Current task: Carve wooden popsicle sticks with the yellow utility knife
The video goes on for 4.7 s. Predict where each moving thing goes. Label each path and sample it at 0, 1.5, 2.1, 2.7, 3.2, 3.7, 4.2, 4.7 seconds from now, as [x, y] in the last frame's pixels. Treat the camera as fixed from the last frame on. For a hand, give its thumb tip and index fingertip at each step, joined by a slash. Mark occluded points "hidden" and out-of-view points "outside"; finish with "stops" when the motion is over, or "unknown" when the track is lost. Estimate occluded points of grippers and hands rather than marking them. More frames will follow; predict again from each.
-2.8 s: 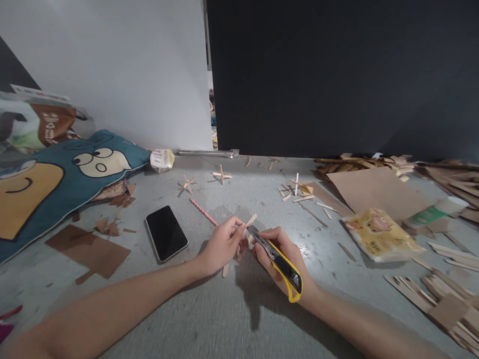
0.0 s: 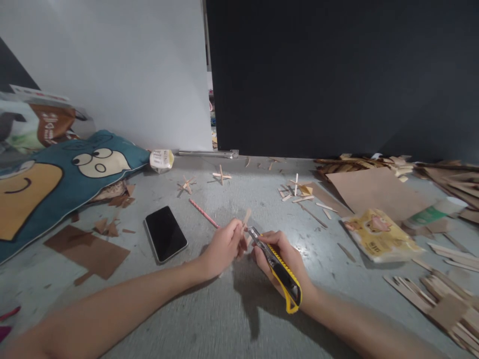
yellow and black utility knife: [279, 269] [281, 272] [279, 267] [279, 265] [283, 260] [287, 255] [285, 257] [284, 260]
left hand: [246, 223]/[244, 240] [247, 229]/[246, 243] [250, 229]/[252, 226] [250, 230]/[253, 228] [249, 226]/[249, 232] [250, 223]/[246, 235] stops
right hand: [256, 250]/[260, 245] [256, 251]/[261, 246] [256, 248]/[259, 242] [255, 248]/[259, 241] [258, 242]/[261, 240] [260, 237]/[262, 237] [259, 241]/[262, 238] [257, 243]/[261, 240]

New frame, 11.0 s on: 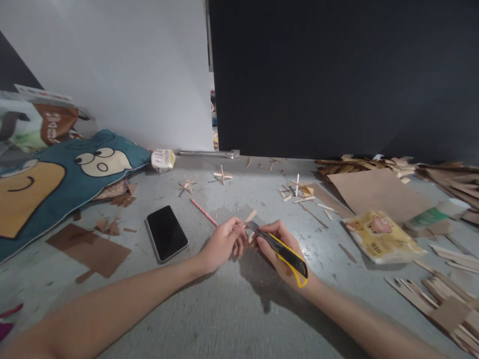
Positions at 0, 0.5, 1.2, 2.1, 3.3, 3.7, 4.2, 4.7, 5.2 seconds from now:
yellow and black utility knife: [284, 253] [288, 242] [274, 259] [272, 256] [275, 256] [273, 257] [267, 255] [264, 254] [263, 253]
wooden popsicle stick: [240, 230] [241, 230] [254, 235] [255, 237] [252, 232] [252, 236] stops
left hand: [247, 221]/[245, 234] [246, 219]/[245, 233] [255, 238]/[259, 243] [256, 240]/[258, 247] [257, 235]/[258, 233] [257, 238]/[260, 238] [258, 241]/[260, 242] stops
right hand: [258, 239]/[262, 236] [268, 230]/[266, 229] [262, 235]/[256, 234] [262, 236]/[259, 239] [263, 232]/[257, 231] [260, 235]/[253, 231] [260, 236]/[257, 239] [264, 238]/[257, 239] [264, 240]/[257, 240]

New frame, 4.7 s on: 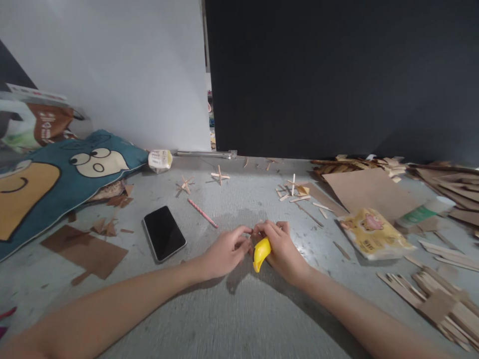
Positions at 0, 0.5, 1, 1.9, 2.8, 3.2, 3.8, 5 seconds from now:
yellow and black utility knife: [261, 253] [260, 252] [259, 254] [267, 262] [265, 257] [260, 255] [256, 266] [283, 257]
wooden popsicle stick: [251, 237] [250, 236] [250, 237] [241, 226] [251, 234] [250, 234] [240, 224] [244, 230]
left hand: [255, 239]/[256, 243] [254, 240]/[257, 242] [256, 237]/[259, 234] [248, 225]/[244, 228] [254, 238]/[257, 240] [255, 239]/[254, 243] [248, 223]/[243, 227] [253, 231]/[248, 224]

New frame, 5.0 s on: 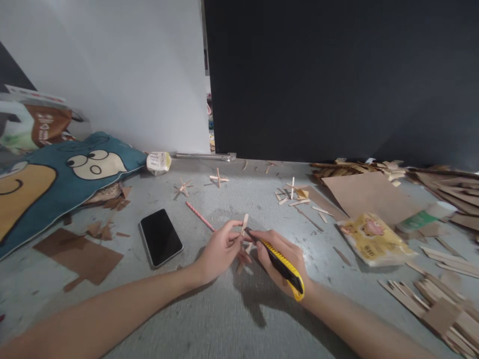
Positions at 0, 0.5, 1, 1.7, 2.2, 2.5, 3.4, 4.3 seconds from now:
wooden popsicle stick: [242, 234] [243, 235] [240, 234] [240, 234] [242, 235] [242, 236] [242, 241] [240, 246]

